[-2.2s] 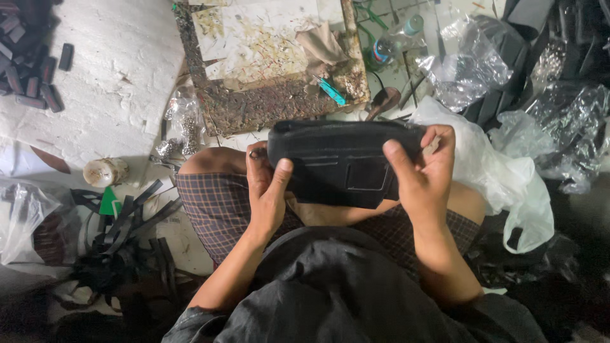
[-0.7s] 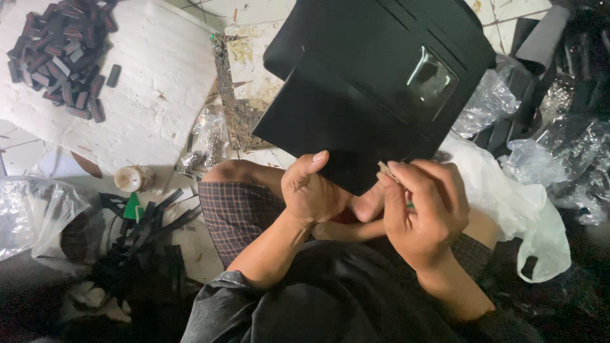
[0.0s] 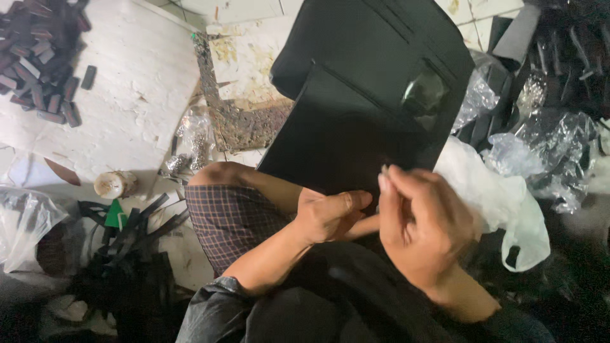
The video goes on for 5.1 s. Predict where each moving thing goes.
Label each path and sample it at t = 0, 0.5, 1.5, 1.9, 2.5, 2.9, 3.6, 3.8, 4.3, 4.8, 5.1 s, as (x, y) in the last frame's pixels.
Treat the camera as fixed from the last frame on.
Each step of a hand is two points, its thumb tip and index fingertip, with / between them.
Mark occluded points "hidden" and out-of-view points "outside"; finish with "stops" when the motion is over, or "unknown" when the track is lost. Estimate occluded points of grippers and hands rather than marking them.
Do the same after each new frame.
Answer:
black leather clutch bag: (367, 100) (381, 106) (373, 96) (371, 92) (365, 93) (378, 93) (366, 82) (383, 91) (380, 89) (398, 100) (406, 100)
small beige rubber lump: (385, 171) (410, 164) (411, 175) (405, 164) (401, 160) (393, 179) (375, 177) (370, 177) (358, 176) (357, 183) (367, 164)
left hand: (378, 217)/(354, 216) (370, 221)/(370, 224) (372, 232)/(354, 221) (365, 223)/(372, 182) (363, 220)/(368, 171) (376, 232)/(360, 220) (310, 152)/(343, 171) (309, 151)/(361, 158) (322, 159)/(370, 159) (321, 163)/(375, 166) (326, 168)/(379, 170)
right hand: (387, 182)/(393, 177) (414, 172)/(424, 167) (408, 184)/(418, 182) (404, 182)/(415, 176) (398, 179)/(408, 175) (393, 196)/(400, 192) (349, 290)/(334, 263) (352, 250)/(344, 253) (364, 185)/(370, 177) (362, 193)/(364, 185) (371, 181)/(374, 176)

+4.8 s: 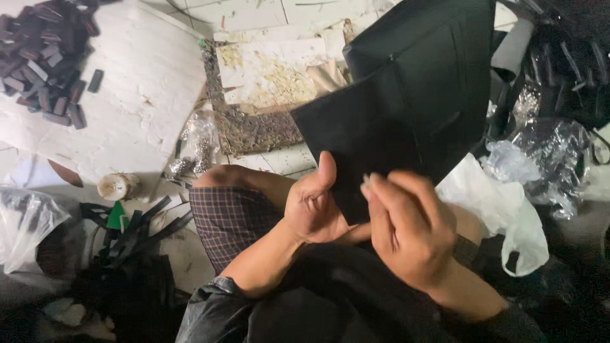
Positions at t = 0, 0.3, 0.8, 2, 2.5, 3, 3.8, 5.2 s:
black leather clutch bag: (405, 100) (412, 100) (403, 109) (422, 114) (396, 106) (398, 93) (342, 84) (246, 189)
small beige rubber lump: (367, 179) (376, 161) (365, 212) (357, 190) hidden hidden (419, 161) (233, 231)
left hand: (329, 161)/(381, 165) (334, 166)/(385, 168) (344, 163)/(391, 173) (343, 178)/(372, 210) (321, 169)/(377, 188) (309, 149)/(352, 141) (292, 140)/(326, 117) (211, 225)/(215, 222)
right hand: (371, 189)/(373, 181) (381, 177)/(383, 172) (368, 218)/(372, 211) (364, 205)/(368, 198) (363, 241)/(359, 230) (343, 237)/(348, 235) (419, 171)/(421, 163) (232, 236)/(234, 232)

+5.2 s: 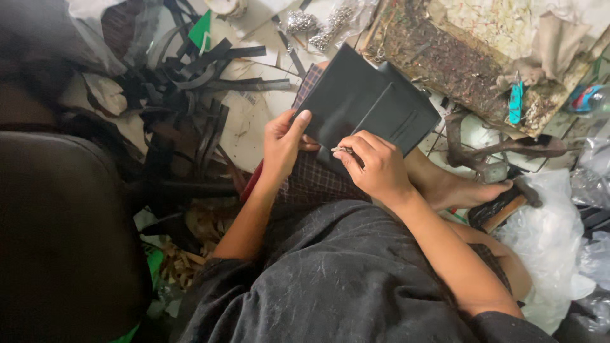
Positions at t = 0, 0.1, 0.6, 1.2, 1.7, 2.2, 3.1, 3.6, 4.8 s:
black leather clutch bag: (370, 110) (369, 107) (368, 110) (363, 108) (361, 112) (363, 113) (365, 113) (358, 117) (366, 119)
small beige rubber lump: (340, 150) (328, 145) (315, 142) (319, 143) (314, 137) (320, 144) (340, 153) (361, 146) (440, 161)
left hand: (309, 120)/(312, 119) (312, 119)/(315, 118) (316, 115)/(319, 120) (317, 113)/(320, 119) (318, 109)/(320, 118) (318, 112)/(318, 121) (321, 112)/(324, 118) (325, 130)/(319, 114) (318, 139)/(311, 117)
right hand: (337, 154)/(340, 151) (329, 150)/(331, 147) (319, 149)/(321, 146) (320, 149)/(323, 145) (316, 143)/(320, 140) (321, 148)/(324, 143) (339, 156)/(342, 153) (359, 149)/(362, 148) (410, 154)/(436, 163)

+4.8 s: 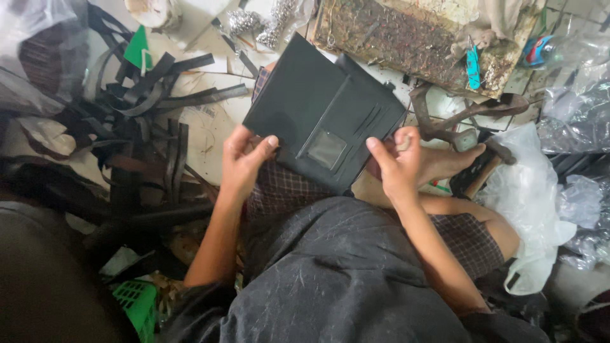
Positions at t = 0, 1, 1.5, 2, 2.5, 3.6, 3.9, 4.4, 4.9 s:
black leather clutch bag: (324, 116) (445, 145) (421, 161) (414, 132) (424, 139) (446, 169) (431, 180) (423, 182) (448, 175)
small beige rubber lump: (404, 144) (509, 174) (567, 220) (479, 270) (521, 260) (470, 193) (493, 153) (497, 165) (501, 177)
left hand: (279, 146)/(268, 125) (406, 187)/(402, 120) (395, 165)/(407, 123) (375, 135)/(384, 120) (384, 142)/(383, 111) (422, 200)/(411, 194) (414, 204)/(407, 200) (413, 210)/(408, 206) (454, 254)/(439, 250)
right hand: (374, 142)/(401, 147) (470, 161)/(509, 177) (526, 214)/(549, 219) (433, 241)/(473, 267) (492, 214)/(505, 255) (440, 182)/(465, 200) (475, 154)/(491, 156) (461, 157)/(478, 158) (468, 167)/(490, 181)

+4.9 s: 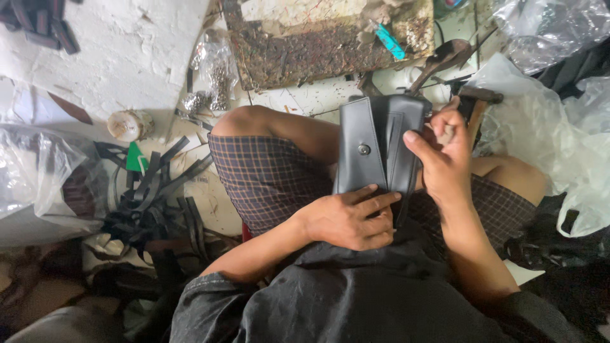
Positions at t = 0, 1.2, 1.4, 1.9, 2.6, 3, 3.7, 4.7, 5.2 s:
black leather clutch bag: (381, 157) (413, 190) (437, 206) (464, 234) (447, 229) (419, 220) (410, 222) (408, 158) (385, 150)
small beige rubber lump: (446, 133) (497, 203) (513, 230) (537, 260) (532, 239) (487, 210) (468, 202) (510, 180) (453, 206)
left hand: (398, 232)/(387, 232) (390, 187)/(377, 171) (408, 223)/(395, 203) (434, 250)/(411, 235) (409, 261)/(399, 240) (410, 253)/(391, 239) (398, 263)/(390, 250) (400, 184)/(387, 157) (386, 163)/(374, 147)
right hand: (411, 138)/(440, 141) (426, 202)/(491, 206) (448, 222)/(504, 225) (473, 245)/(529, 254) (478, 228)/(522, 239) (445, 200)/(481, 212) (431, 197)/(461, 204) (503, 184)/(496, 185) (431, 187)/(449, 210)

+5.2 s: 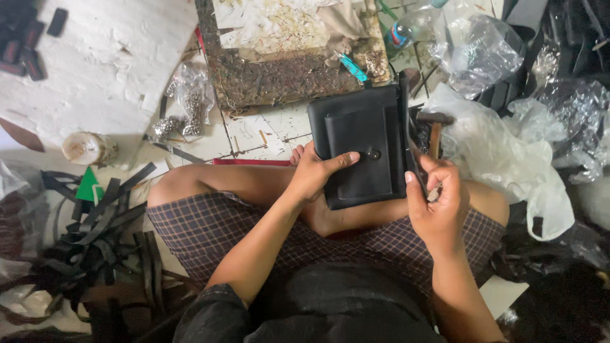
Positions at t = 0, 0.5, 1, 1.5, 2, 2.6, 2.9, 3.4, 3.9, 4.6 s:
black leather clutch bag: (362, 146) (345, 154) (344, 152) (343, 150) (356, 137) (370, 154) (379, 155) (375, 164) (351, 158) (339, 152)
small beige rubber lump: (435, 191) (389, 178) (390, 175) (377, 175) (447, 175) (465, 176) (479, 174) (471, 202) (443, 196) (412, 190)
left hand: (365, 160)/(351, 148) (353, 152)/(342, 147) (355, 143)/(344, 139) (345, 141)/(340, 135) (318, 134)/(316, 117) (325, 149)/(313, 129) (324, 152)/(328, 125) (298, 141)/(325, 133) (286, 128)/(335, 127) (264, 122)/(315, 99)
right hand: (410, 177)/(431, 195) (376, 171)/(388, 181) (374, 170)/(389, 180) (366, 172)/(381, 179) (408, 180)/(447, 177) (438, 173)/(466, 175) (449, 169)/(478, 175) (436, 186)/(474, 198) (347, 228)/(347, 234) (387, 193)/(408, 194)

